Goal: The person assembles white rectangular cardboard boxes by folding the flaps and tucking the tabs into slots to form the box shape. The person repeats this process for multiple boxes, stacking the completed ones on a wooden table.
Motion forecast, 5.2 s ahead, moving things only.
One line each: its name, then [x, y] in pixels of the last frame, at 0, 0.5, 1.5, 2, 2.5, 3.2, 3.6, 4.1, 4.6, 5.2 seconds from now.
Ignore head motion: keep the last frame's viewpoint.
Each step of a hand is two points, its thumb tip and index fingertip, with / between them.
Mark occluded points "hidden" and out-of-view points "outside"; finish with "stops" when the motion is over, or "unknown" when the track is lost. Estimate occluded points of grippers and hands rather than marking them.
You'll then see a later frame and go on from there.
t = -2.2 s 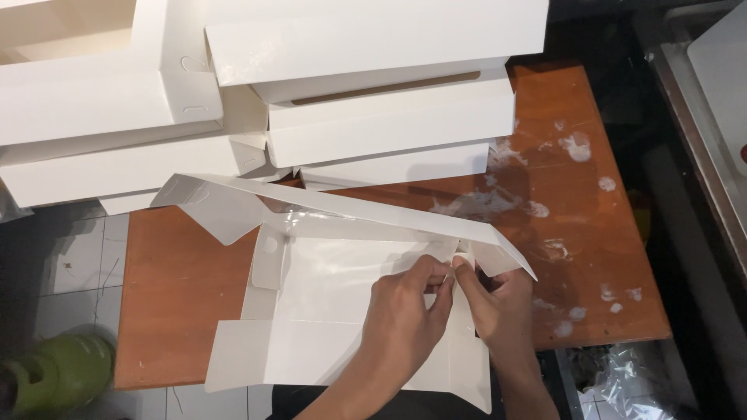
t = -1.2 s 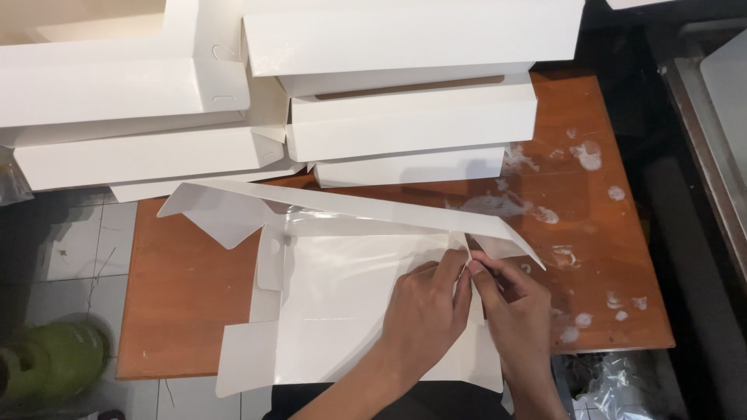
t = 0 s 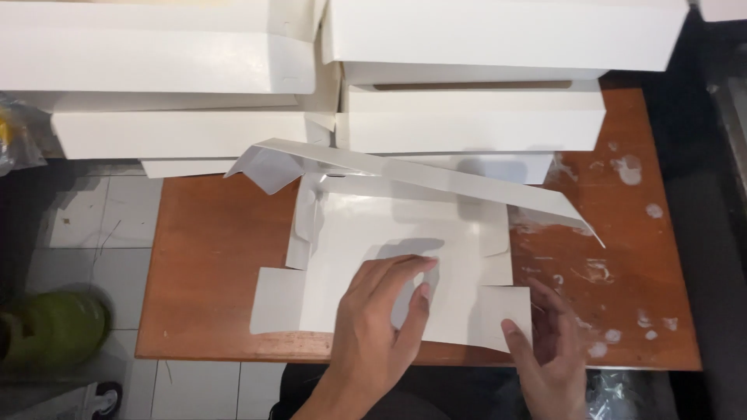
white cardboard window box: [406, 251] [403, 249] [408, 240] [388, 239] [395, 269] [400, 276] [403, 253] [409, 241] [409, 228] [413, 230]
left hand: [421, 286]/[433, 263] [504, 268]/[492, 259] [342, 298]/[344, 276] [272, 282]/[271, 251] [277, 280]/[278, 250] [271, 274]/[283, 255] [257, 276]/[285, 244] [280, 261]/[296, 262] [292, 242]/[293, 243] [460, 332]/[449, 295]
right hand: [510, 322]/[534, 286] [525, 300]/[529, 294] [496, 243]/[513, 234] [475, 202]/[504, 232] [261, 410]/[284, 358] [291, 329]/[283, 320] [284, 280]/[290, 274] [313, 326]/[306, 296] [471, 297]/[479, 290] [515, 257]/[520, 238]

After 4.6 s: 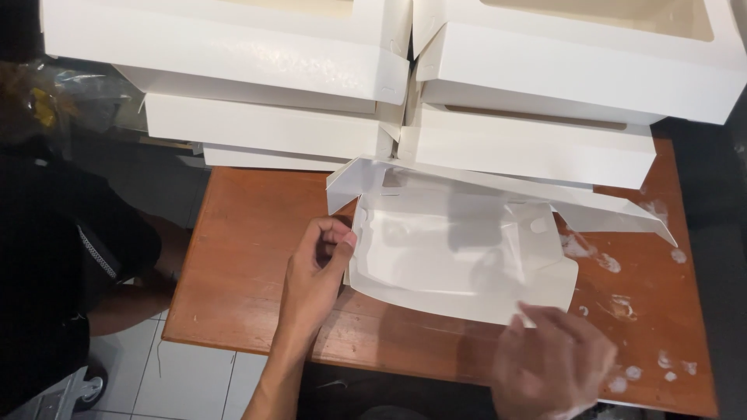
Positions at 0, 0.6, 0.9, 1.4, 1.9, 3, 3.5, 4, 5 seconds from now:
white cardboard window box: [465, 239] [463, 243] [462, 232] [472, 236] [468, 230] [468, 246] [467, 247] [460, 247] [436, 250]
left hand: [349, 240]/[350, 240] [507, 344]/[504, 307] [546, 325]/[536, 286] [484, 263]/[486, 266] [577, 319]/[554, 276] [551, 303]/[553, 279] [534, 306]/[546, 299] [545, 311]/[537, 316] [517, 320]/[513, 323]
right hand: [518, 313]/[529, 306] [558, 280]/[562, 264] [554, 272]/[556, 257] [554, 276]/[561, 253] [571, 277]/[556, 265] [577, 288]/[555, 292] [559, 289]/[553, 293] [562, 293]/[553, 290] [512, 312]/[508, 306]

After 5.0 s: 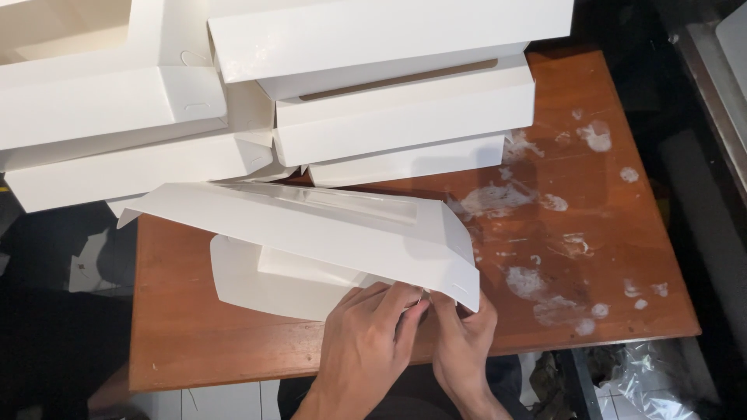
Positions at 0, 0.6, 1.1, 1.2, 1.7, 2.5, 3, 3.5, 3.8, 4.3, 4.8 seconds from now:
white cardboard window box: [333, 247] [326, 244] [320, 244] [319, 243] [311, 243] [315, 243] [378, 244] [356, 255] [339, 257] [318, 260] [308, 266]
left hand: [418, 301]/[414, 305] [413, 290]/[410, 289] [411, 285]/[410, 288] [412, 283]/[407, 291] [404, 282]/[404, 282] [399, 296]/[409, 268] [225, 311]/[220, 298] [267, 282]/[262, 275] [259, 305]/[263, 287] [248, 297]/[262, 303] [244, 308]/[254, 319]
right hand: [435, 287]/[431, 282] [438, 278]/[439, 265] [437, 276]/[440, 262] [435, 273]/[439, 254] [429, 287]/[431, 269] [428, 275]/[436, 258] [488, 261]/[488, 240] [279, 342]/[279, 315] [282, 312]/[270, 307] [278, 297]/[288, 303] [292, 297]/[300, 295]

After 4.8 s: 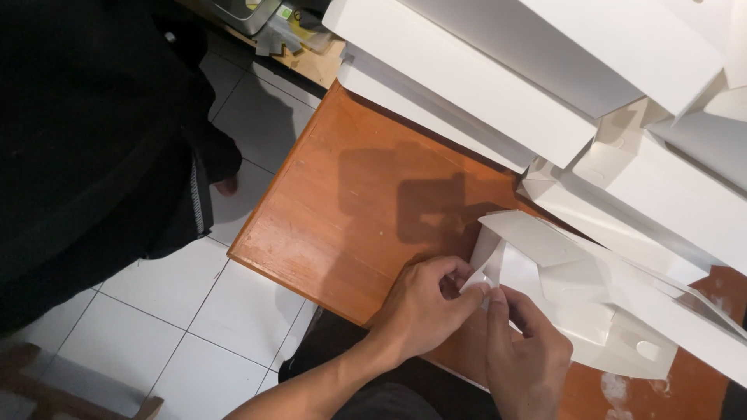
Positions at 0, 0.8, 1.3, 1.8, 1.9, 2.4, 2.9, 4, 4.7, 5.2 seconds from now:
white cardboard window box: [584, 297] [581, 295] [575, 293] [574, 289] [576, 289] [580, 287] [591, 289] [625, 314] [614, 305] [626, 305]
left hand: [483, 286]/[472, 298] [480, 286]/[461, 300] [471, 284]/[452, 296] [471, 288]/[456, 297] [469, 287]/[458, 293] [469, 286]/[466, 290] [480, 272]/[472, 275] [482, 299]/[477, 275] [501, 295]/[498, 261] [500, 292]/[499, 238]
right hand: [501, 297]/[492, 294] [502, 295]/[496, 304] [480, 292]/[487, 295] [483, 290]/[491, 290] [484, 293]/[489, 289] [476, 291]/[482, 295] [504, 312]/[492, 295] [507, 285]/[499, 284] [503, 280]/[503, 301] [498, 278]/[488, 289]

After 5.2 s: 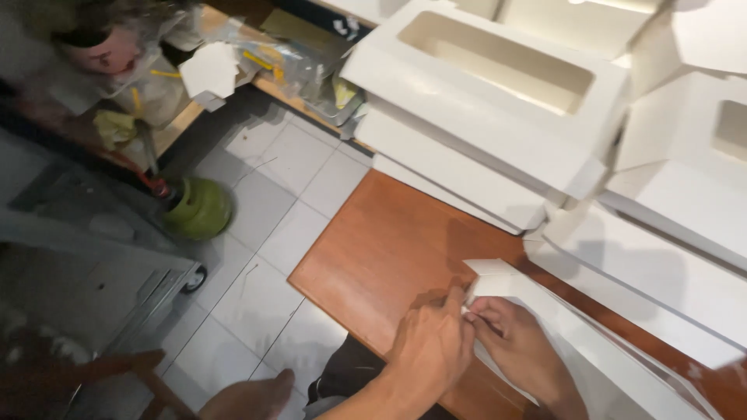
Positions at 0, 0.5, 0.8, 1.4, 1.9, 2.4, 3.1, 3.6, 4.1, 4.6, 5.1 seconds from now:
white cardboard window box: [578, 348] [572, 367] [607, 373] [597, 374] [595, 377] [581, 368] [586, 354] [575, 358] [565, 358] [567, 376] [582, 340]
left hand: [466, 323]/[467, 278] [466, 306]/[458, 312] [481, 314]/[480, 295] [471, 307]/[465, 300] [472, 306]/[473, 297] [475, 300]/[471, 297] [492, 272]/[515, 251] [499, 294]/[528, 263] [490, 304]/[514, 298] [504, 398]/[498, 283] [460, 359]/[442, 219]
right hand: [470, 313]/[463, 323] [482, 310]/[476, 318] [487, 306]/[483, 314] [479, 304]/[477, 317] [492, 317]/[481, 320] unknown

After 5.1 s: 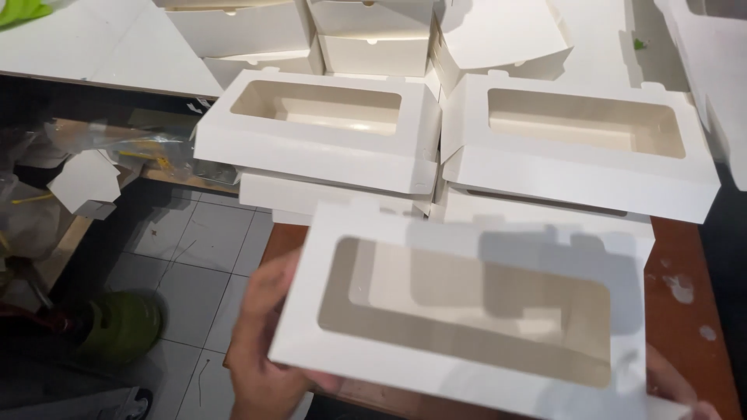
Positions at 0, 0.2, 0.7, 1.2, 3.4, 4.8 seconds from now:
white cardboard window box: [465, 313] [367, 127] [315, 75] [294, 84] stops
flat white box blank with window: [714, 82] [714, 82] [714, 82] [714, 82] outside outside
left hand: [337, 381]/[288, 264] [181, 227]/[141, 116] [181, 88]/[140, 23] [256, 318]/[267, 293] [430, 371]/[439, 361] outside/[461, 371]

